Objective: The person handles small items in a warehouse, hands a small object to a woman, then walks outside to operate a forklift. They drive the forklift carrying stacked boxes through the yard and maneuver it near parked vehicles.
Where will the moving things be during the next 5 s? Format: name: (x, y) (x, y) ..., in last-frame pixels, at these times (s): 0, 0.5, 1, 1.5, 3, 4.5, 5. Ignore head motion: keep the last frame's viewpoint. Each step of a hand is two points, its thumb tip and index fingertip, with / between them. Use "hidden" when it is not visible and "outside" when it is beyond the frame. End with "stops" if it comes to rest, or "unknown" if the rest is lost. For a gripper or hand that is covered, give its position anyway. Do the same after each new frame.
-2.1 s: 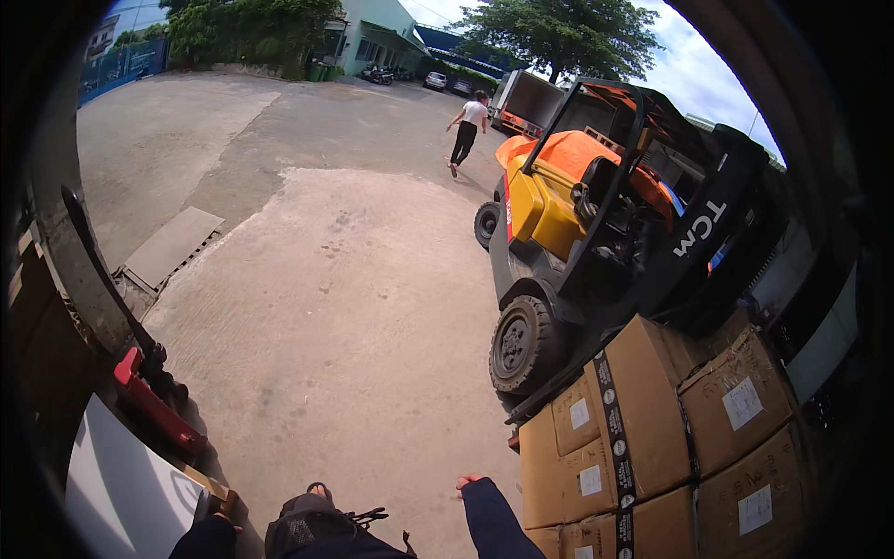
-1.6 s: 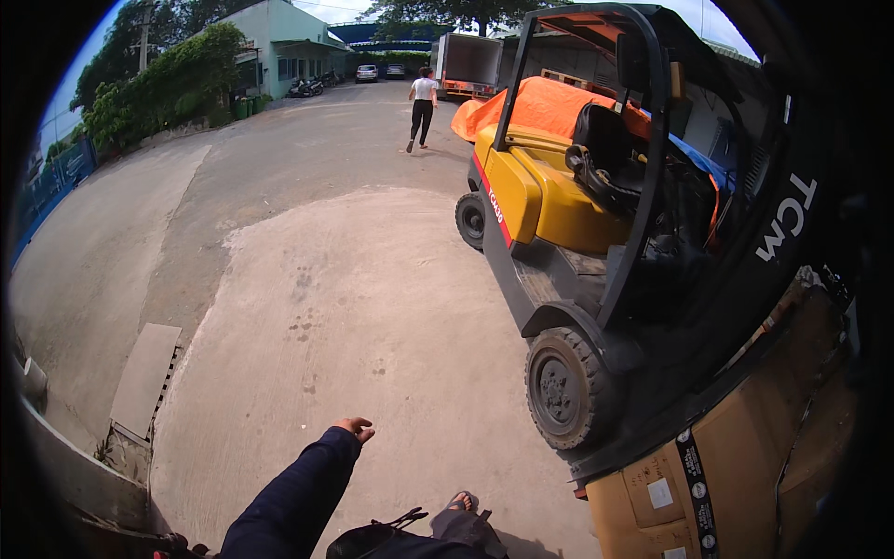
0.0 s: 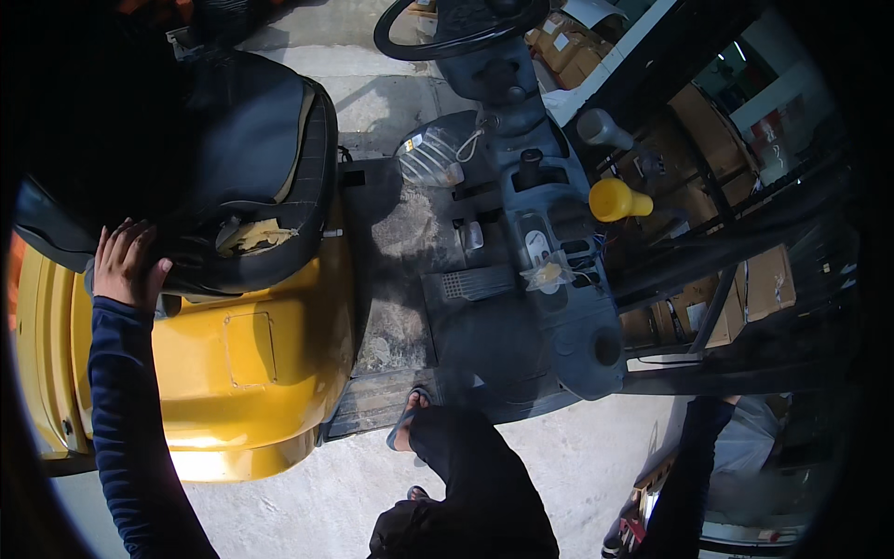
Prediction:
black steering wheel: (464, 11) (464, 11) (464, 11) (473, 18) (477, 27) outside outside
lever with grey knob: (601, 129) (601, 129) (601, 129) (601, 129) (601, 129) (572, 135) (564, 109)
left hand: (166, 268)/(148, 241) (177, 326)/(155, 260) outside/(353, 17) outside outside (539, 157)/(548, 164) (522, 144)/(546, 151)
right hand: (734, 372)/(722, 359) (693, 412)/(695, 411) (700, 457)/(690, 456) (499, 216)/(490, 224) (475, 196)/(475, 202) (566, 198)/(599, 224) (561, 194)/(587, 225)

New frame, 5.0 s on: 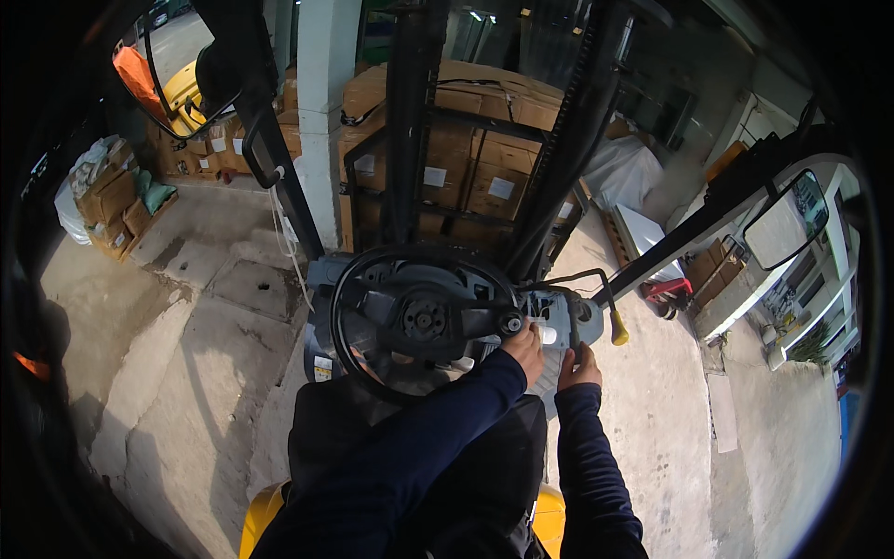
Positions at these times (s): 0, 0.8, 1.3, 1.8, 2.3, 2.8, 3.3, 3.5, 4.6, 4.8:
black steering wheel: (425, 321) (425, 321) (425, 321) (425, 321) (443, 316) (448, 311) (437, 307) stops
lever with yellow knob: (617, 327) (607, 348) (603, 356) (613, 356) (618, 338) (622, 321) (625, 305) (624, 304) (616, 298) (618, 296)
lever with grey knob: (576, 347) (590, 317) (590, 317) (590, 317) (594, 311) (597, 307) (599, 303) (589, 299) (590, 292) (589, 288)
yellow and black forklift: (440, 349) (440, 349) (440, 349) (440, 349) (440, 349) (440, 349) (421, 368) (427, 355) (442, 346) (445, 355)
left hand: (535, 356)/(533, 338) (527, 372)/(529, 344) (529, 367)/(528, 344) (530, 405)/(525, 396) (559, 343)/(560, 323) (414, 327)/(409, 301) (380, 326)/(382, 302) (433, 378)/(439, 355) (532, 347)/(531, 343) (521, 360)/(523, 355)
right hand: (570, 351)/(583, 343) (574, 358)/(580, 360) (573, 370)/(576, 366) (593, 362)/(593, 360) (603, 340)/(608, 335) (623, 301)/(631, 289) (604, 292)/(615, 294) (594, 289)/(600, 291) (587, 292)/(591, 295) (588, 289)/(592, 293)

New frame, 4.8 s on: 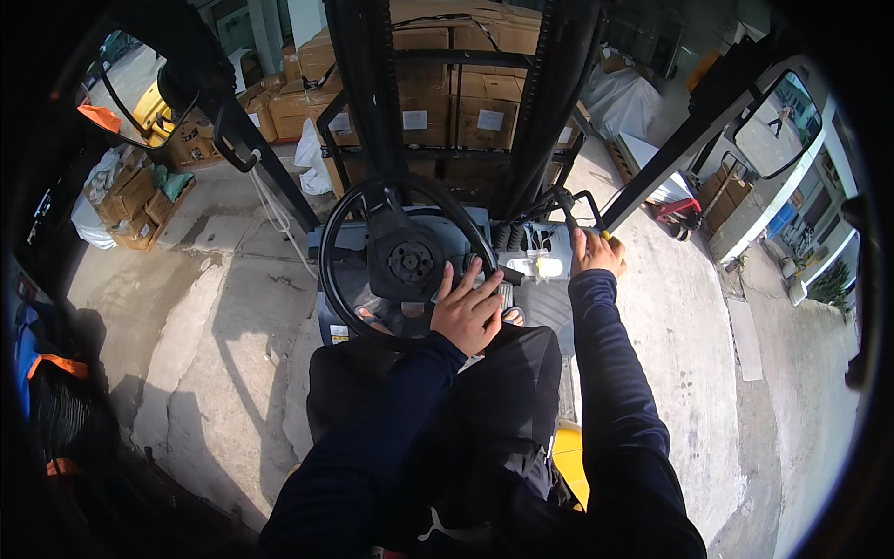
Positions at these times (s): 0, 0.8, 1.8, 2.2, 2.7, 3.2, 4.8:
black steering wheel: (409, 261) (422, 259) (442, 240) (438, 253) (438, 312) (389, 544) (449, 551)
lever with yellow knob: (608, 239) (617, 234) hidden hidden hidden (709, 431) hidden
lever with grey knob: (574, 231) (591, 225) hidden hidden hidden (657, 444) (764, 473)
yellow and black forklift: (440, 300) (421, 316) (395, 406) (398, 420) (398, 451) (430, 486) (537, 522)
stack of cardboard boxes: (440, 105) (425, 104) (397, 111) (402, 115) (403, 120) (387, 112) (441, 91)
left hand: (497, 306)/(498, 301) (516, 319)/(519, 309) (532, 286)/(529, 277) (534, 301)/(530, 292) (545, 356)/(540, 347) outside/(522, 555) outside
right hand: (577, 231)/(585, 235) (520, 199)/(516, 200) (607, 196)/(610, 181) (597, 214)/(602, 198) (615, 238)/(622, 222) (663, 422)/(671, 404) (697, 497)/(751, 460)

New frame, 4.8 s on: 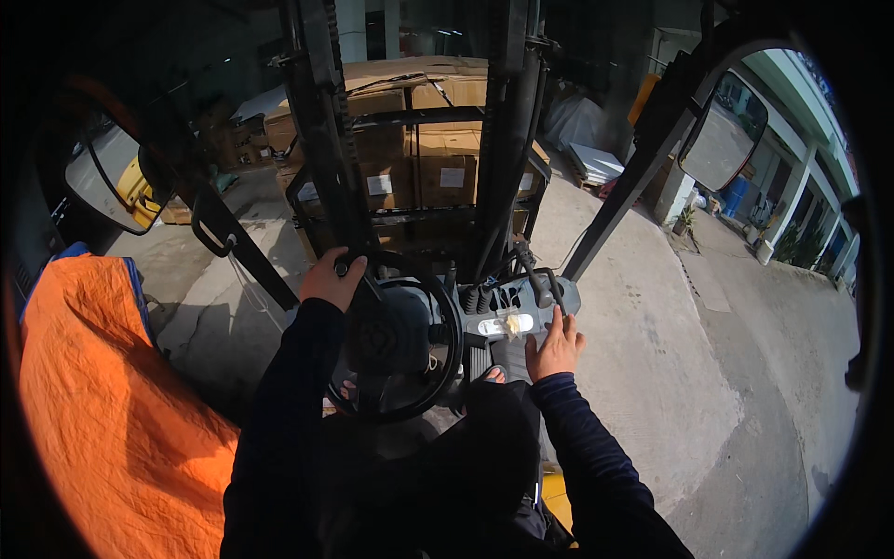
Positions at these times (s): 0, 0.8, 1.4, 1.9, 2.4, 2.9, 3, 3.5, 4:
black steering wheel: (380, 337) (430, 501) outside outside hidden hidden hidden hidden hidden
lever with grey knob: (560, 302) (609, 401) (647, 506) (684, 510) hidden hidden hidden hidden hidden
yellow and black forklift: (433, 349) (449, 518) outside outside hidden hidden hidden hidden hidden
stack of cardboard boxes: (412, 154) (387, 302) (402, 501) outside hidden hidden hidden hidden hidden
left hand: (364, 260)/(342, 250) (376, 532)/(337, 509) outside outside unknown
right hand: (532, 337)/(560, 306) (598, 407)/(627, 377) (634, 514)/(666, 490) (676, 518)/(697, 496) unknown

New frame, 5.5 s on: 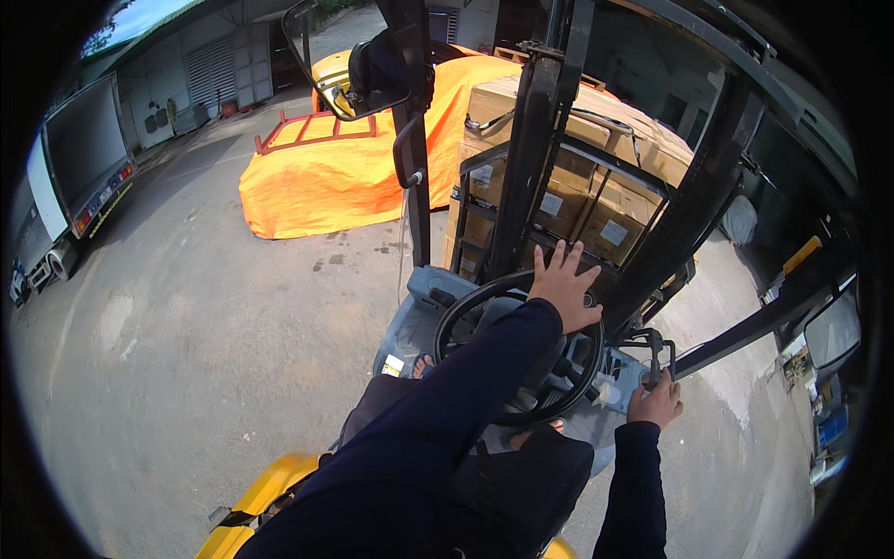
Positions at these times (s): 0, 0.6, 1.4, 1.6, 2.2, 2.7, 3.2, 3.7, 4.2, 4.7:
black steering wheel: (518, 349) outside hidden hidden hidden outside (397, 545) (420, 549) (401, 530) (412, 479)
lever with yellow knob: hidden outside hidden hidden outside (695, 477) (695, 477) (695, 477) (695, 448) (692, 415)
lever with grey knob: (652, 377) outside hidden hidden hidden outside outside (688, 487) (678, 415) (661, 414)
yellow and black forklift: (503, 377) outside hidden hidden hidden outside outside outside (380, 520) (438, 501)
stack of cardboard boxes: (573, 189) (433, 465) hidden hidden hidden (759, 403) (691, 301) (533, 183) (402, 153) (463, 135)
left hand: (596, 311)/(594, 269) outside unknown
right hand: (643, 392)/(668, 370) outside unknown

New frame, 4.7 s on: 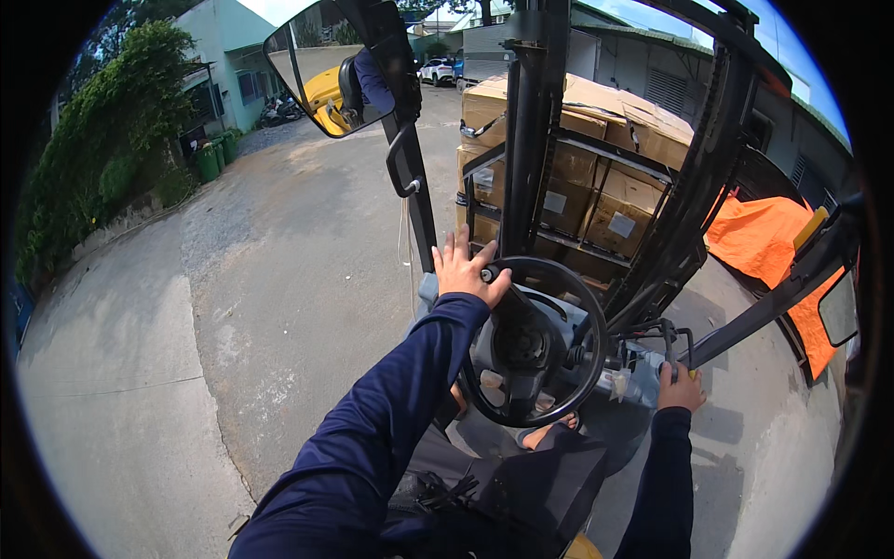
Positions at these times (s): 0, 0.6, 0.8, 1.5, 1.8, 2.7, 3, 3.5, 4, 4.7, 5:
black steering wheel: (525, 342) (530, 328) (539, 324) (585, 319) (605, 317) (638, 292) (635, 289) (640, 283) (640, 270) (636, 258) (630, 255)
lever with yellow knob: (693, 373) (685, 362) (686, 357) (704, 333) (710, 325) (716, 297) (715, 294) (712, 289) (712, 282) (701, 271) (696, 269)
lever with grey knob: (670, 363) (663, 354) (666, 347) (688, 327) (697, 322) (710, 294) (708, 288) (704, 283) (704, 277) (697, 262) (690, 259)
yellow and black forklift: (531, 370) (539, 357) (549, 348) (587, 345) (609, 342) (651, 311) (655, 310) (648, 305) (649, 294) (655, 278) (647, 273)
stack of cardboard boxes: (573, 182) (591, 185) (596, 184) (613, 185) (631, 188) (664, 189) (665, 190) (659, 186) (656, 184) (663, 185) (653, 179)
left hand: (505, 277)/(494, 245) (524, 262)/(514, 232) (485, 347)/(483, 310) (555, 373)/(554, 339) (564, 334)/(566, 298) (637, 350)/(642, 323) (611, 258)/(609, 233) (677, 272)/(673, 251) (671, 316)/(677, 294) (663, 286)/(668, 271) (661, 287)/(664, 271)
right hand: (667, 367)/(677, 367) (658, 353)/(668, 353) (661, 347)/(671, 346) (682, 329)/(690, 328) (690, 322)/(697, 319) (699, 296)/(704, 296) (699, 291)/(703, 291) (697, 285)/(702, 286) (697, 280)/(703, 279) (686, 270)/(691, 270) (682, 267)/(686, 266)

